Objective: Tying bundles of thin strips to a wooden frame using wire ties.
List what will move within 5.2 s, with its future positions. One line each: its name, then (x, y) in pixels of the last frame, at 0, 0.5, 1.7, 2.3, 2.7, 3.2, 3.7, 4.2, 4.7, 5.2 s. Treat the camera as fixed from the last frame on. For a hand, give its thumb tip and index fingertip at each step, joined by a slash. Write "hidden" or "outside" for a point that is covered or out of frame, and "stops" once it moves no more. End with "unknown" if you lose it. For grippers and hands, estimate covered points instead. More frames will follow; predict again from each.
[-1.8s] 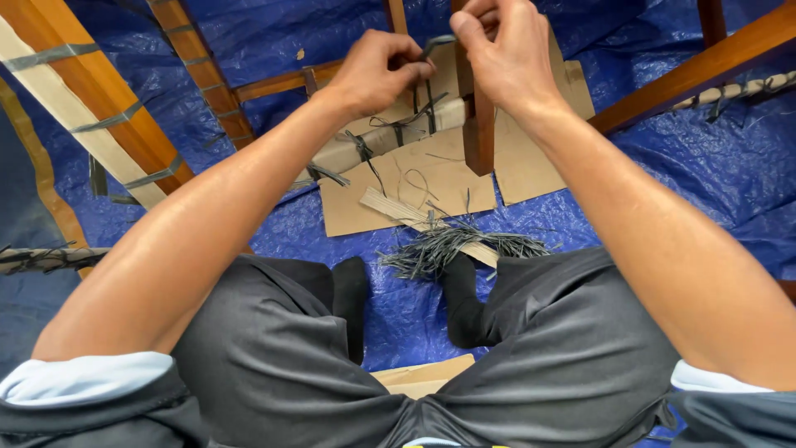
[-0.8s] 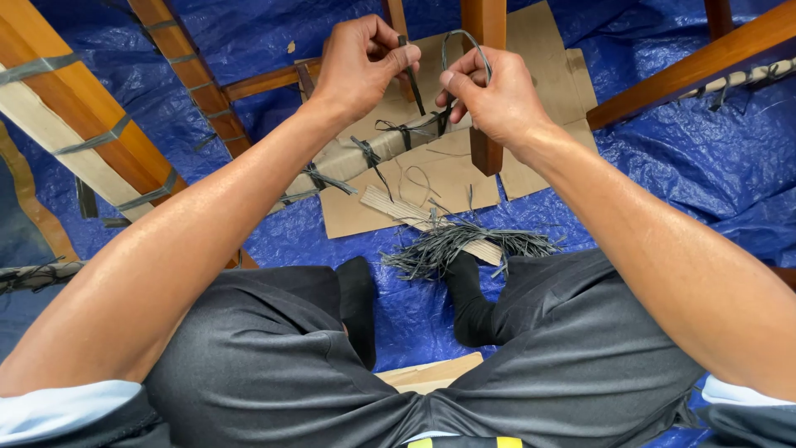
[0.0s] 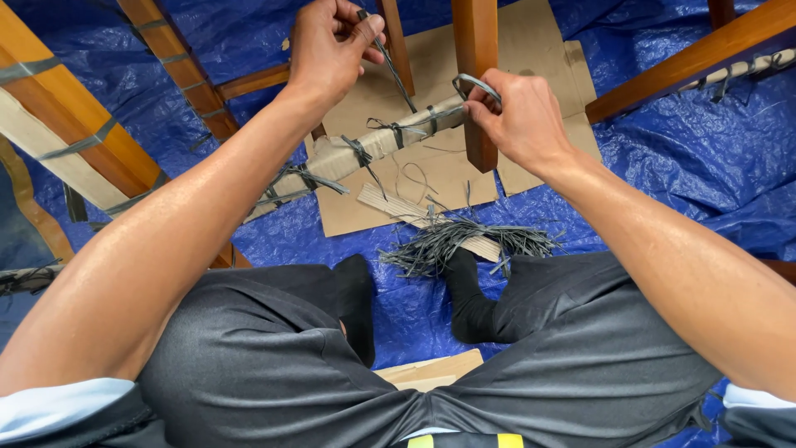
gray tie strand: (429, 109) (416, 101) (436, 78) (426, 95) (423, 106) (427, 100) (429, 112) stops
left hand: (379, 19)/(367, 29) (384, 18)/(373, 25) (431, 34)/(424, 17) (370, 61)/(376, 39) (408, 79)/(423, 82) (407, 70)/(404, 72) (392, 73)/(386, 72) (430, 82)/(414, 81) (394, 44)/(389, 50) (387, 66)/(378, 67)
right hand: (467, 104)/(478, 102) (421, 129)/(430, 126) (418, 73)/(414, 80) (419, 84)/(421, 91) (433, 87)/(429, 72) (434, 94)/(445, 87) (458, 110)/(461, 110) (428, 58)/(445, 63) (428, 97)/(435, 100) (434, 96)/(434, 107)

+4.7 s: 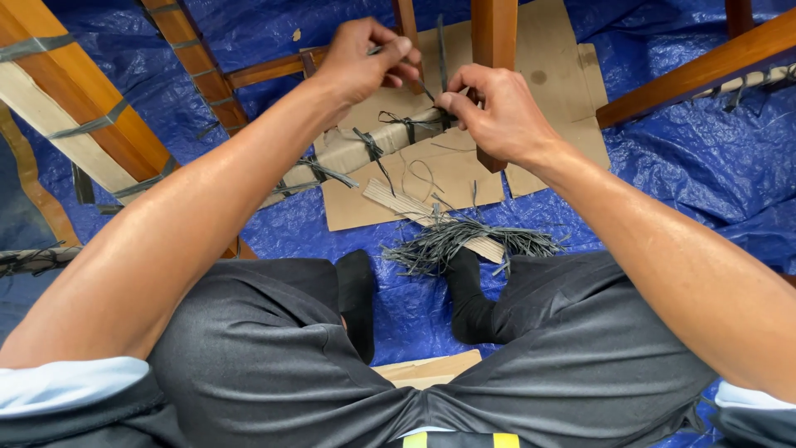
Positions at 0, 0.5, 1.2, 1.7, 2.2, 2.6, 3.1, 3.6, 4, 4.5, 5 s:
left hand: (410, 43)/(404, 49) (402, 65)/(392, 66) (425, 91)/(426, 82) (433, 105)/(425, 97) (428, 98)/(422, 94) (422, 93)/(407, 98) (429, 105)/(424, 102) (422, 124)/(413, 122) (423, 111)/(414, 103) unknown
right hand: (443, 99)/(450, 102) (449, 98)/(449, 109) (437, 92)/(436, 101) (443, 78)/(455, 75) (442, 104)/(451, 103) (449, 96)/(448, 109) (447, 90)/(452, 101) (448, 73)/(459, 72) (468, 35)/(478, 47) (477, 233)/(481, 210) (489, 226)/(489, 217)

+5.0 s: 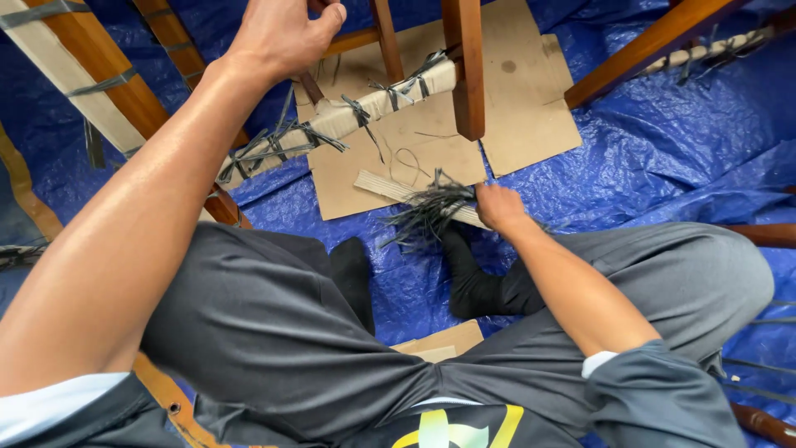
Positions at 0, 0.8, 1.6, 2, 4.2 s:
wooden chair: (298, 50) (298, 50) (298, 50) (298, 50) (260, 95)
bundle of gray ties: (460, 205) (566, 130) (529, 176) (516, 256) (492, 288)
gray tie strand: hidden hidden (413, 46) outside hidden
left hand: (337, 9)/outside (427, 98)/(444, 77) outside/(365, 15) outside (25, 42)/(23, 77)
right hand: (483, 200)/(483, 192) (557, 141)/(548, 140) (527, 184)/(517, 188) (504, 247)/(499, 215) outside

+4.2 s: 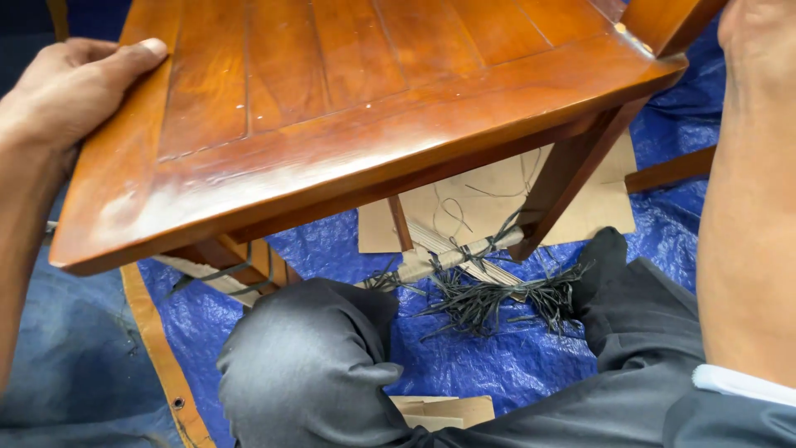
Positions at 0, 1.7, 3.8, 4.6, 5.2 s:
wooden chair: (354, 124) (378, 56) (534, 80) stops
gray tie strand: hidden hidden hidden outside (619, 299)
short cardboard strips: hidden hidden hidden outside (550, 289)
left hand: (163, 48)/(149, 74) outside (548, 251)/(582, 222) (563, 249)/(589, 215) (556, 283)/(557, 279)
right hand: outside/(765, 23) outside outside outside (637, 353)/(640, 348)

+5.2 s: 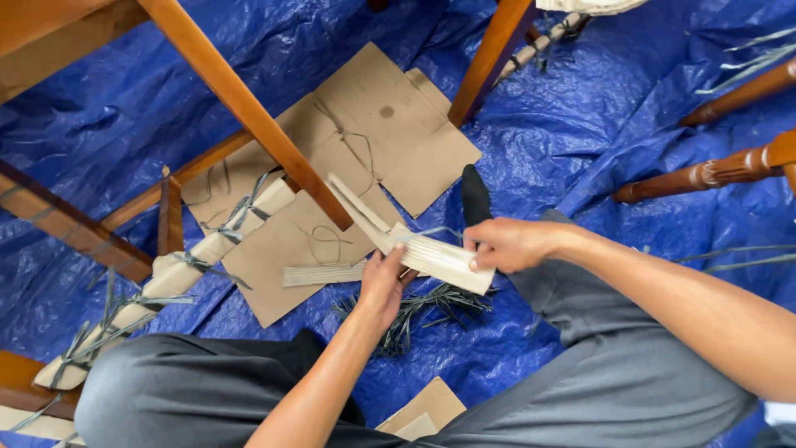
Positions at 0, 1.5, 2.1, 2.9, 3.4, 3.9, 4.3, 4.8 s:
gray tie strand: (438, 231) (448, 120) (218, 105) (286, 113) (282, 99) (290, 64) (361, 50) (322, 100)
short cardboard strips: (423, 249) (353, 285) stops
long cardboard strip: hidden (694, 78) (274, 137) (288, 127) (287, 131) (289, 122) (273, 117) (256, 111)
left hand: (399, 247)/(407, 242) (388, 198)/(294, 97) (229, 58)/(210, 45) (215, 52)/(200, 76) unknown
right hand: (472, 264)/(476, 258) outside (280, 133)/(291, 97) (289, 118)/(290, 107) (281, 104)/(283, 95) (293, 78)/(316, 72) (361, 42)/(369, 55) outside/(231, 18)

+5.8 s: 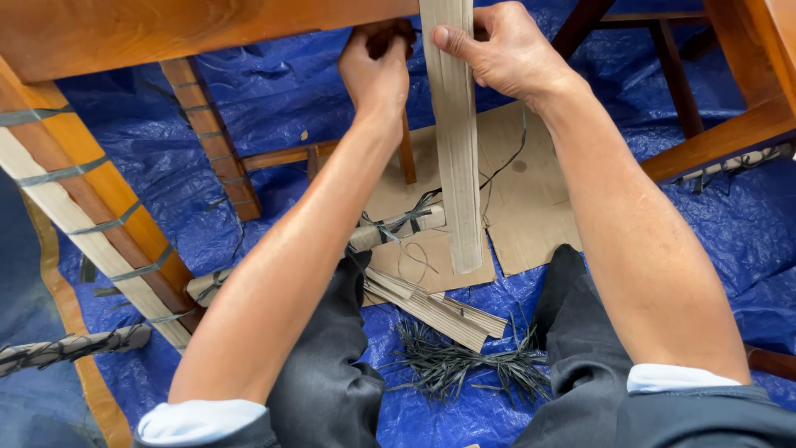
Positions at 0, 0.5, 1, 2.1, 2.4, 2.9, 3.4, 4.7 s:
gray tie strand: (522, 131) (497, 142) (486, 56) (492, 78) (476, 62) (505, 64) (423, 31) (424, 31)
long cardboard strip: (455, 122) (437, 110) (447, 117) (452, 116) (455, 118) (456, 123) (458, 125) (453, 120)
left hand: (403, 34)/(397, 21) (399, 26)/(392, 33) (426, 26)/(410, 33) (446, 42)/(431, 45) (444, 44)/(431, 43) (453, 53)/(441, 40) (444, 48)/(432, 36) (444, 67)/(412, 61)
right hand: (433, 34)/(450, 50) (413, 33)/(471, 32) (472, 26)/(458, 9) (468, 22)/(468, 20) (473, 16)/(471, 7) (474, 8)/(475, 8) (449, 11)/(455, 16) outside/(436, 8)

